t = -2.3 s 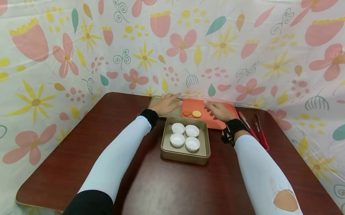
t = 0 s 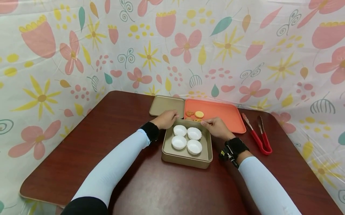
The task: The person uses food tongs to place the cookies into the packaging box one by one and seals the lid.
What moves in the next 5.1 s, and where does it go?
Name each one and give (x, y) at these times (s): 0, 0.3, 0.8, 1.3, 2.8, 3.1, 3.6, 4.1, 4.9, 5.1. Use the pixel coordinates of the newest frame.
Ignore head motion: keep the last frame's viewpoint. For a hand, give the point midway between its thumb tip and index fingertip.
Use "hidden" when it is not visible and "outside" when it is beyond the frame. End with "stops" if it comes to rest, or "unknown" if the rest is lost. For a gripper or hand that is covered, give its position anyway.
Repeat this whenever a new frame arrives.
square gold tin box: (187, 143) (187, 146) (187, 150) stops
white paper cup liner: (179, 143) (179, 145) (178, 149) (178, 152) stops
left hand: (183, 118) (183, 120) (183, 124) (183, 125) (174, 131) stops
right hand: (206, 123) (206, 126) (206, 130) (206, 131) (209, 127) (213, 122) (232, 112) (248, 116) (262, 127) (265, 131)

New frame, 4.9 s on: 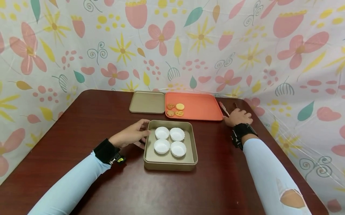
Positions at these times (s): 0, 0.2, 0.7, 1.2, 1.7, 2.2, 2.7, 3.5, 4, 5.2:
red-handled metal tongs: (233, 115) (233, 115) (231, 115) (231, 115) (231, 115) (231, 112) (231, 105) (216, 101) (206, 100) (188, 107)
right hand: (237, 114) (239, 117) (238, 123) (238, 124) (239, 123) (239, 120) (236, 110) (224, 108) (215, 108) (199, 115)

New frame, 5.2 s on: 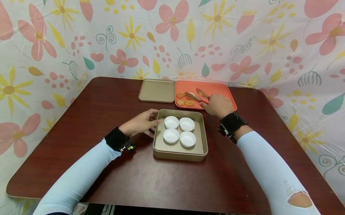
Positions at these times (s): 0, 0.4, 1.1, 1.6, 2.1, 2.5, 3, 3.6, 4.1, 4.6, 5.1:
red-handled metal tongs: (203, 99) (201, 99) (201, 100) (202, 101) (202, 101) (203, 101) (206, 97) (207, 91) (204, 91) (197, 99) (191, 106)
round yellow cookie: (191, 96) (191, 96) (191, 95) (191, 96) (192, 96) (192, 96) (195, 91) (193, 81) (187, 82) (178, 92) (172, 101)
right hand: (211, 107) (209, 107) (210, 107) (212, 109) (212, 109) (213, 109) (215, 105) (219, 100) (215, 99) (213, 109) (206, 117)

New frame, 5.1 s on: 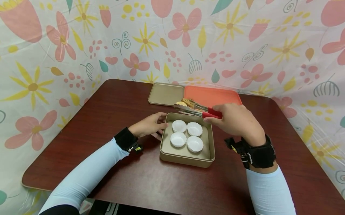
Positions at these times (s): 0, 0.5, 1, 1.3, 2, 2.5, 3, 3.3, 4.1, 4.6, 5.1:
red-handled metal tongs: (201, 110) (199, 117) (198, 122) (197, 123) (197, 124) (198, 117) (207, 99) (210, 100) (213, 107) (212, 109) (212, 110)
round yellow cookie: (181, 105) (179, 113) (178, 121) (179, 122) (178, 128) stops
white paper cup liner: (178, 139) (178, 139) (178, 139) (178, 139) (178, 142) (176, 147) stops
right hand: (215, 122) (213, 127) (209, 128) (209, 130) (209, 131) (210, 125) (221, 111) (222, 110) (223, 114) (222, 116) (222, 118)

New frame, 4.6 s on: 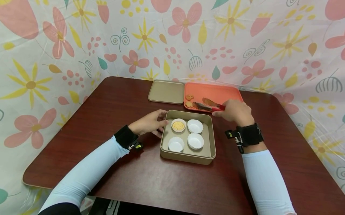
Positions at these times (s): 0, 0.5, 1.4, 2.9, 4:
red-handled metal tongs: (212, 106) (212, 107) (212, 107) (225, 100) (218, 116)
pretzel-shaped cookie: (199, 106) (199, 106) (201, 105) (207, 95) (199, 114)
right hand: (223, 113) (223, 115) (223, 114) (237, 104) (230, 121)

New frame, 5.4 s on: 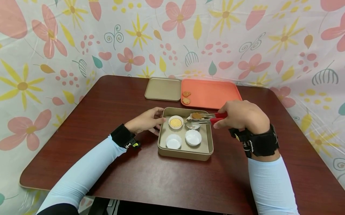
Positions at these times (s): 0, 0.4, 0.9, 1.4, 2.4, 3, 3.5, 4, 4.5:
red-handled metal tongs: (209, 119) (209, 118) (212, 113) (209, 98) (204, 90) (201, 97) stops
right hand: (221, 124) (221, 124) (224, 118) (224, 108) (214, 98) (212, 104) stops

